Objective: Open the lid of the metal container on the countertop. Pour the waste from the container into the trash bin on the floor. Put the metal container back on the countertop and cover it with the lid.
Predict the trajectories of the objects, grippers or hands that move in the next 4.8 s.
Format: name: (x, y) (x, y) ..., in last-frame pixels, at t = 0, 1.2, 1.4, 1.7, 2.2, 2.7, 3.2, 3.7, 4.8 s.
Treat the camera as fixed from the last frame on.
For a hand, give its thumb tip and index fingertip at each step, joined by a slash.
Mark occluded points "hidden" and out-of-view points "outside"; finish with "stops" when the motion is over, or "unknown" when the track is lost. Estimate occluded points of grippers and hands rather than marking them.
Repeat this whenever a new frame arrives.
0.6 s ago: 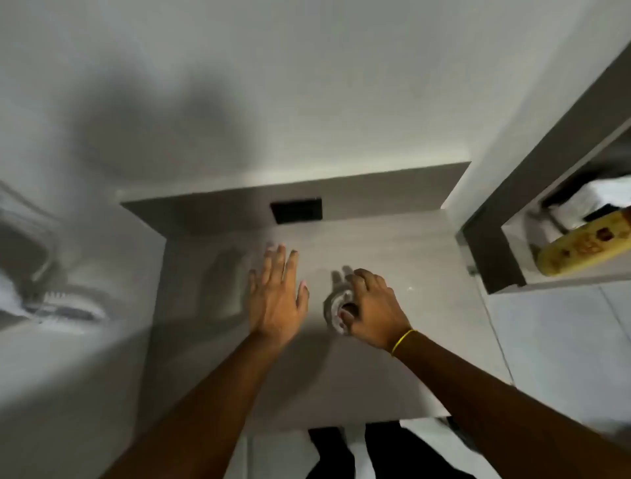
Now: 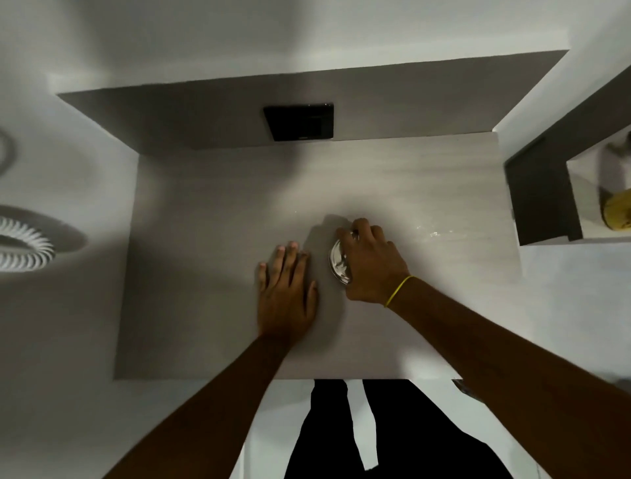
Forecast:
round steel lid with center hole: (352, 261) (411, 259) (404, 260) (417, 269) stops
small round steel container: hidden (353, 257) (353, 257) (354, 258) (485, 272) (586, 380) (526, 374) (507, 361) (579, 337)
left hand: (311, 281)/(301, 252) (307, 282)/(299, 253) (309, 282)/(301, 254) (343, 315)/(342, 293) (488, 347)/(509, 324) (490, 351)/(516, 330) (490, 351)/(520, 333) (488, 352)/(517, 333) (506, 349)/(526, 317)
right hand: (350, 287)/(341, 235) (401, 285)/(410, 233) (379, 265)/(386, 235) (375, 256)/(369, 235) (504, 284)/(505, 264) (594, 407)/(619, 393) (524, 378)/(531, 341) (517, 365)/(512, 347) (582, 360)/(582, 352)

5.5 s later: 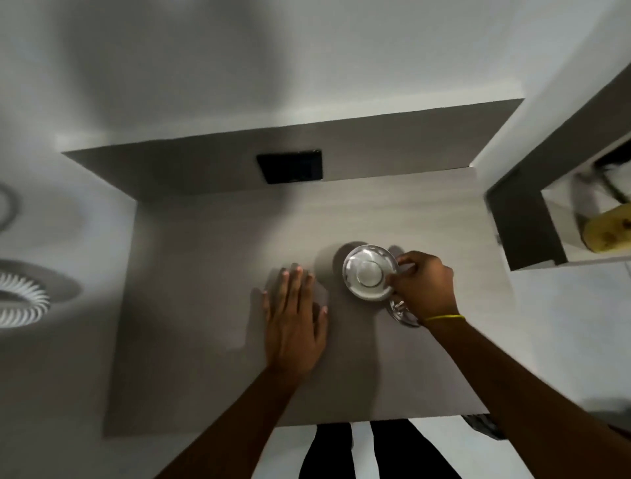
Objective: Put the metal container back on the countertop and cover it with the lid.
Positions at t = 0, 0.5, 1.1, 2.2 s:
round steel lid with center hole: (409, 306) (409, 306) (403, 308) (349, 270)
small round steel container: (370, 273) (355, 275) (356, 276) hidden
left hand: (320, 307)/(305, 275) (309, 315)/(295, 283) (308, 316)/(295, 285) (312, 306)/(295, 272)
right hand: (392, 281)/(392, 269) (378, 271)/(387, 262) (384, 332)/(391, 278) (329, 292)/(335, 228)

